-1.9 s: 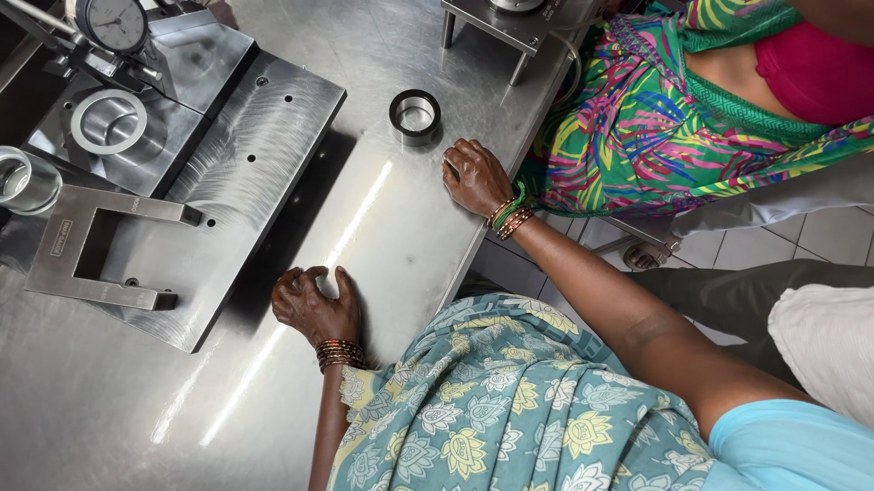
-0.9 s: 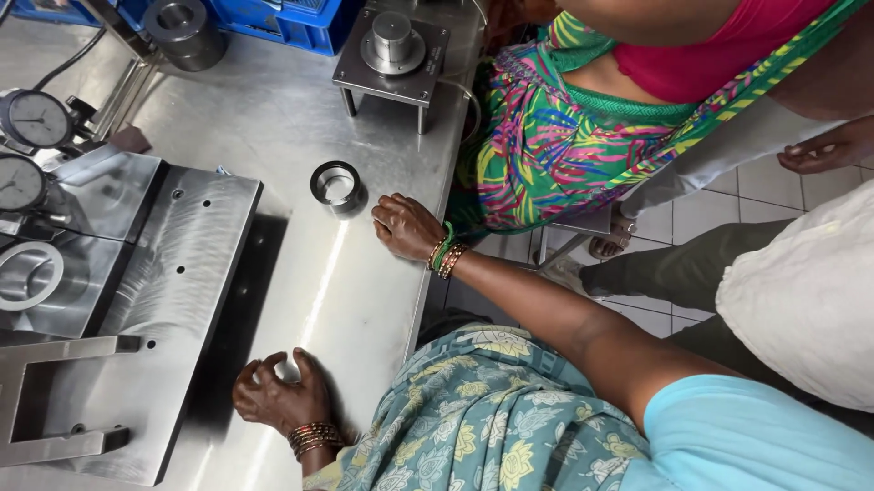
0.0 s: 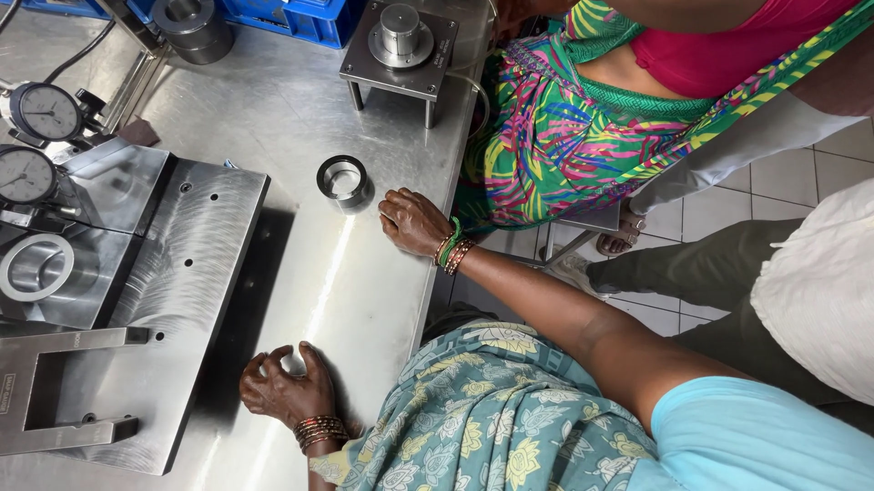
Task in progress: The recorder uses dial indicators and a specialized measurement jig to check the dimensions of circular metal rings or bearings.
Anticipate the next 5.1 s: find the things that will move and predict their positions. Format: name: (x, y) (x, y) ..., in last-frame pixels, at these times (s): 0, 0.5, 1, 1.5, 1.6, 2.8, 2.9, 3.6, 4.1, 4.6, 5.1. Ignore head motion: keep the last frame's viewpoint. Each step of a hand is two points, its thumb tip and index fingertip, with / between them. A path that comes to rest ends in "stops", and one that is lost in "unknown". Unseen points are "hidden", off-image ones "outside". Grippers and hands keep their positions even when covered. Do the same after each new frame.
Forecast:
right hand: (384, 218)/(385, 215) (384, 219)/(385, 215) (384, 221)/(385, 216) (384, 218)/(386, 214) (386, 222)/(389, 218) (388, 218)/(391, 217) (389, 217)/(392, 217) (390, 219)/(393, 218) (395, 212)/(398, 212) (413, 166)/(417, 164) (397, 189)/(398, 174)

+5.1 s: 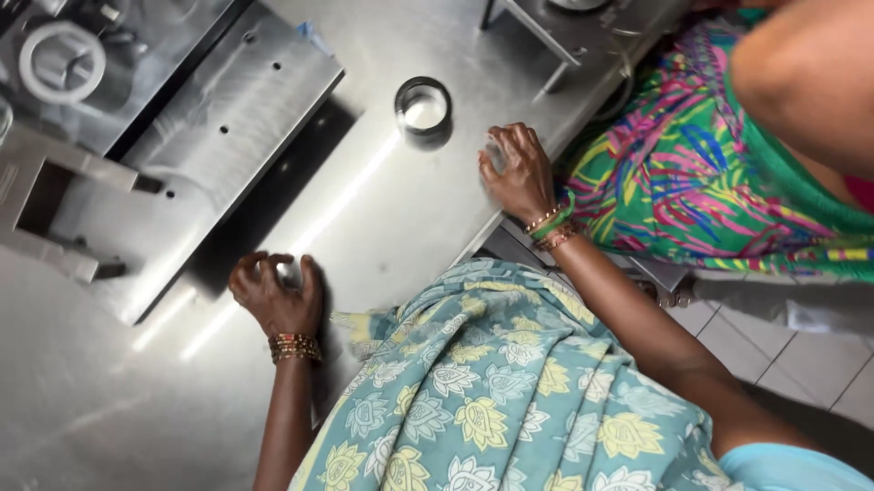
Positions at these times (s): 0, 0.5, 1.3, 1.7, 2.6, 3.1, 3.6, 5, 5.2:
black metal ring: (423, 110) (432, 106) outside outside (130, 214) (85, 213) (97, 181) (124, 420) (124, 420)
black metal ring: hidden hidden hidden hidden hidden hidden hidden (382, 90) (261, 39)
left hand: (305, 262)/(287, 267) (301, 264)/(282, 267) (209, 302)/(170, 316) (214, 303)/(179, 315) (170, 347)/(145, 363) (99, 291)/(78, 308) (149, 157)/(130, 171) (195, 301)/(157, 316) (197, 304)/(168, 313)
right hand: (478, 154)/(487, 136) (408, 143)/(415, 128) (179, 49)/(175, 19) (149, 33)/(142, 4) (158, 256)/(148, 236) (120, 250)/(95, 233) (341, 163)/(334, 142) (364, 118)/(384, 110) (255, 87)/(274, 56)

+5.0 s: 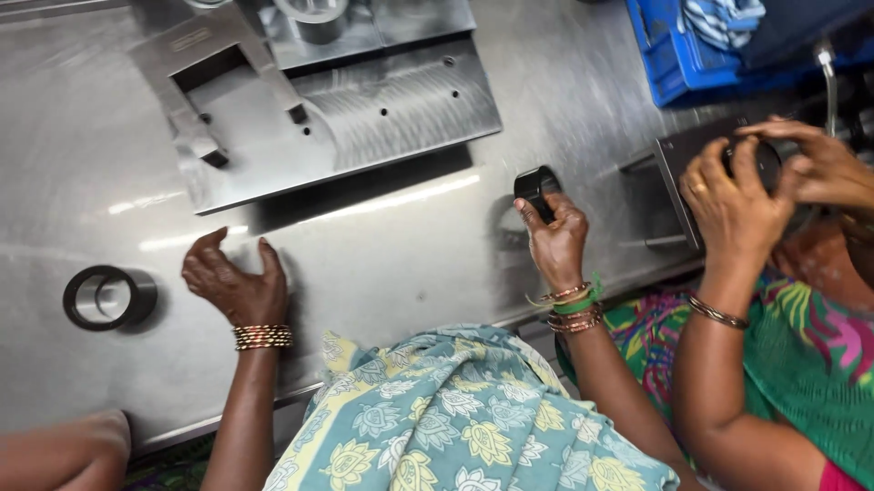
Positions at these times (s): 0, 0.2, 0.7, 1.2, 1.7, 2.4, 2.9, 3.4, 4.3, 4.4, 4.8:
black metal ring: (538, 190) (473, 107) outside outside (277, 163) (210, 133) (227, 96) (287, 161) (165, 243) (163, 239) (150, 250)
black metal ring: hidden hidden hidden hidden hidden (534, 229) (534, 229) (532, 224) (440, 31) (425, 10) outside
left hand: (260, 243)/(223, 236) (262, 247)/(234, 240) (243, 240)/(233, 242) (247, 227)/(238, 230) (233, 247)/(225, 251) (212, 212)/(199, 219) (297, 116)/(255, 116) (324, 174)/(292, 186) (217, 238)/(185, 251) (211, 233)/(178, 247) (214, 234)/(172, 240)
right hand: (512, 201)/(526, 202) (460, 132)/(486, 119) (401, 27)/(413, 2) (387, 20)/outside (309, 200)/(313, 173) (240, 173)/(236, 148) (460, 220)/(469, 187) (506, 242)/(518, 234) (423, 71)/(440, 46) (405, 50)/(420, 23) (397, 13)/outside

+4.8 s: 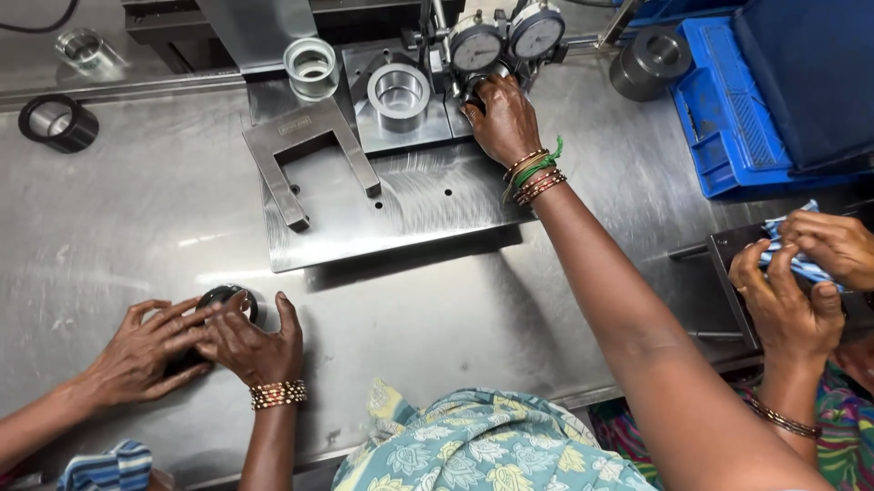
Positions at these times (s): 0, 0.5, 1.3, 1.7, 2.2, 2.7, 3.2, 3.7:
black metal ring: (227, 308) (109, 375) stops
black metal ring: (490, 86) (482, 113) (315, 206) (310, 177) (346, 246) (237, 324) (228, 345) (228, 345)
left hand: (282, 295)/(243, 298) (287, 280)/(252, 274) (296, 294)/(261, 288) (372, 180)/(328, 173) (390, 246)/(361, 261) (277, 315)/(253, 337) (324, 407)/(289, 393) (314, 417)/(286, 407)
right hand: (467, 110)/(477, 94) (457, 143)/(468, 124) (315, 241)/(319, 223) (373, 264)/(363, 229) (556, 307)/(559, 303) (532, 309)/(533, 304) (546, 326)/(551, 320) (554, 350)/(557, 342)

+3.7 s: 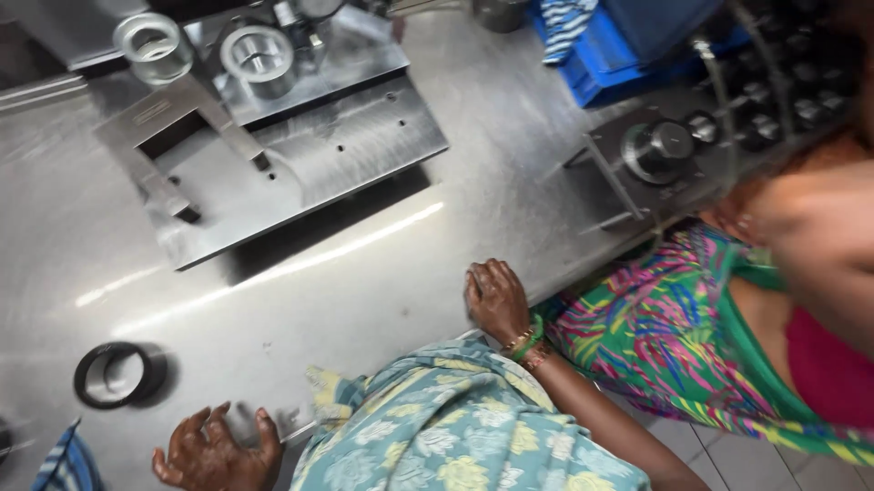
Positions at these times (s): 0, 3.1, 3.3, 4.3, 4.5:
black metal ring: hidden (518, 142) (513, 139) (493, 127) (486, 132)
left hand: (256, 414)/(223, 414) (251, 398)/(229, 414) (259, 389)/(234, 404) (258, 379)/(245, 400) (258, 365)/(238, 385)
right hand: (470, 277)/(472, 269) (513, 244)/(517, 239) (516, 240)/(521, 236) (479, 155)/(488, 132) (472, 145)/(484, 132)

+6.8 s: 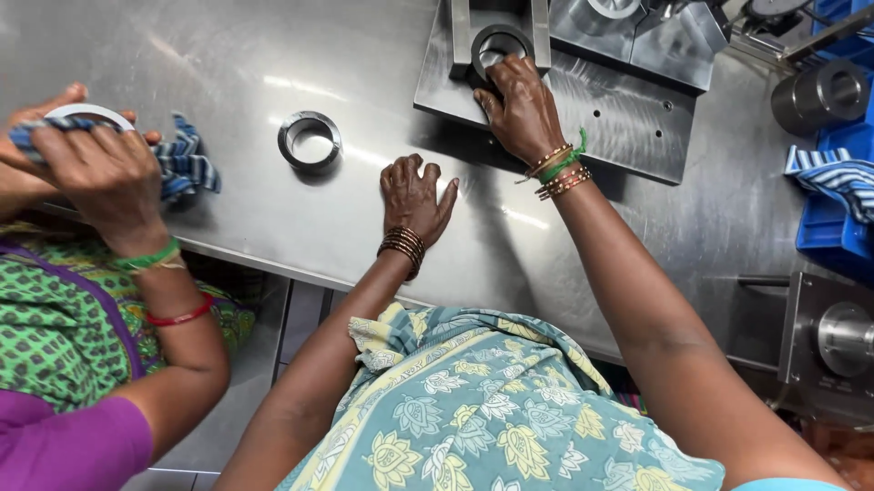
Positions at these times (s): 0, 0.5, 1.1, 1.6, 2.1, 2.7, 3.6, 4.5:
black metal ring: (501, 55) (501, 51) (488, 73) (340, 149) (263, 128) stops
left hand: (455, 181)/(433, 172) (482, 105)/(459, 98) (516, 94)/(495, 88) (369, 168)/(349, 172) (355, 175)/(307, 134) (356, 227)/(326, 206) (360, 226)/(342, 221) (349, 221)/(332, 222)
right hand: (477, 94)/(488, 75) (471, 96)/(486, 55) (626, 305)/(639, 300) (616, 297)/(634, 288) (616, 306)/(631, 298) (622, 316)/(639, 308) (618, 308)/(635, 311) (629, 311)/(633, 315)

